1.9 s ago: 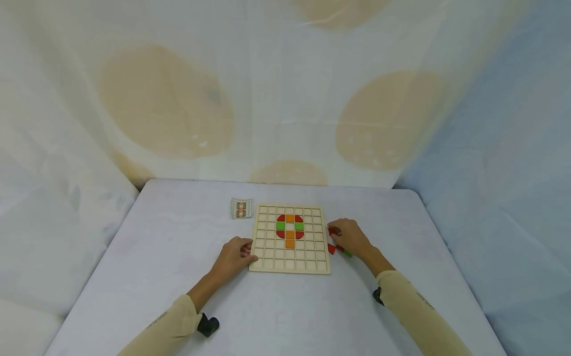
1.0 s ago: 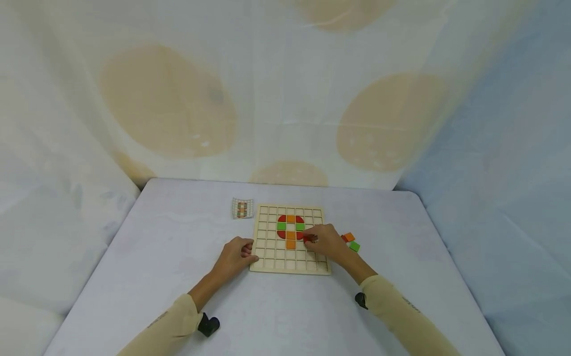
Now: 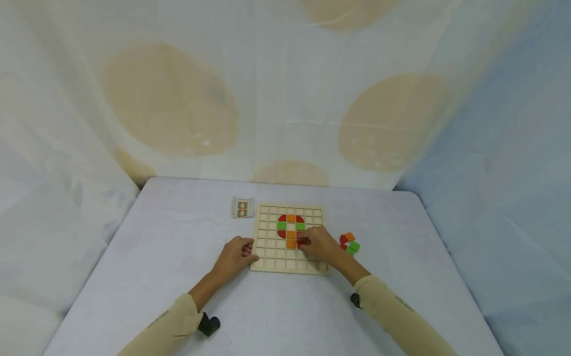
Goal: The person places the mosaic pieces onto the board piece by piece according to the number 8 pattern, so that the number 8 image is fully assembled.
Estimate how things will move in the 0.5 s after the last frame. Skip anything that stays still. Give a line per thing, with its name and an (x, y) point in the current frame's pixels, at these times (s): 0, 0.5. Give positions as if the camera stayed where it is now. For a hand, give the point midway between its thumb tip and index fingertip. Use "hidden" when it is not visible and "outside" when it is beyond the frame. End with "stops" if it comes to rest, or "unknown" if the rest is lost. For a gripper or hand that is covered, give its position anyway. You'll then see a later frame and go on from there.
right hand: (298, 243) (316, 232)

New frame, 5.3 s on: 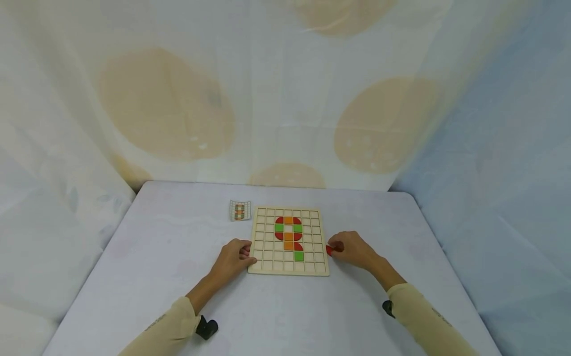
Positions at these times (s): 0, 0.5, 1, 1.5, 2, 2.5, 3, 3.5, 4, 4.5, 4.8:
red quarter-circle tile: (330, 250) (333, 247) (335, 246) (335, 246) (334, 247) (312, 255) (300, 263) stops
right hand: (331, 249) (328, 248) (330, 246) (331, 247) (329, 247) (309, 257) (296, 265) (296, 268) (298, 264) (340, 254) (346, 252)

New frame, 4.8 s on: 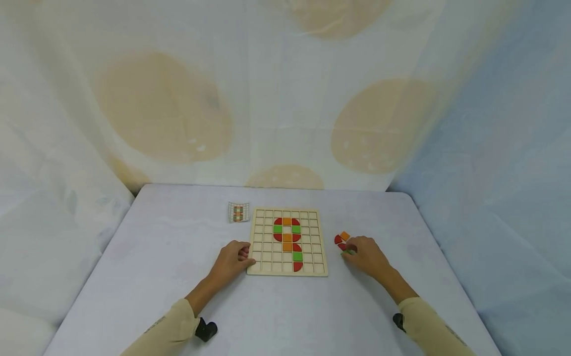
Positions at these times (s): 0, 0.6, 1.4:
right hand: (345, 252) (345, 236) (339, 233)

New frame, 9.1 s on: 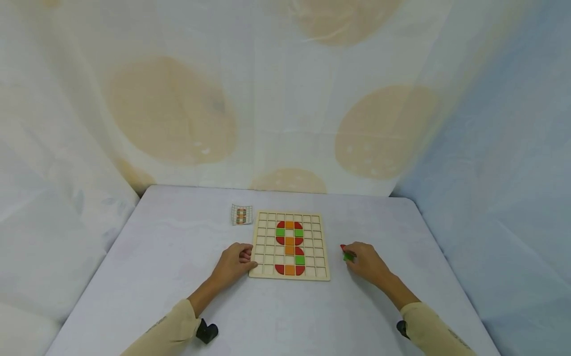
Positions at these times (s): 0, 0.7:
green square tile: (349, 256) (315, 252)
right hand: (345, 257) (311, 252)

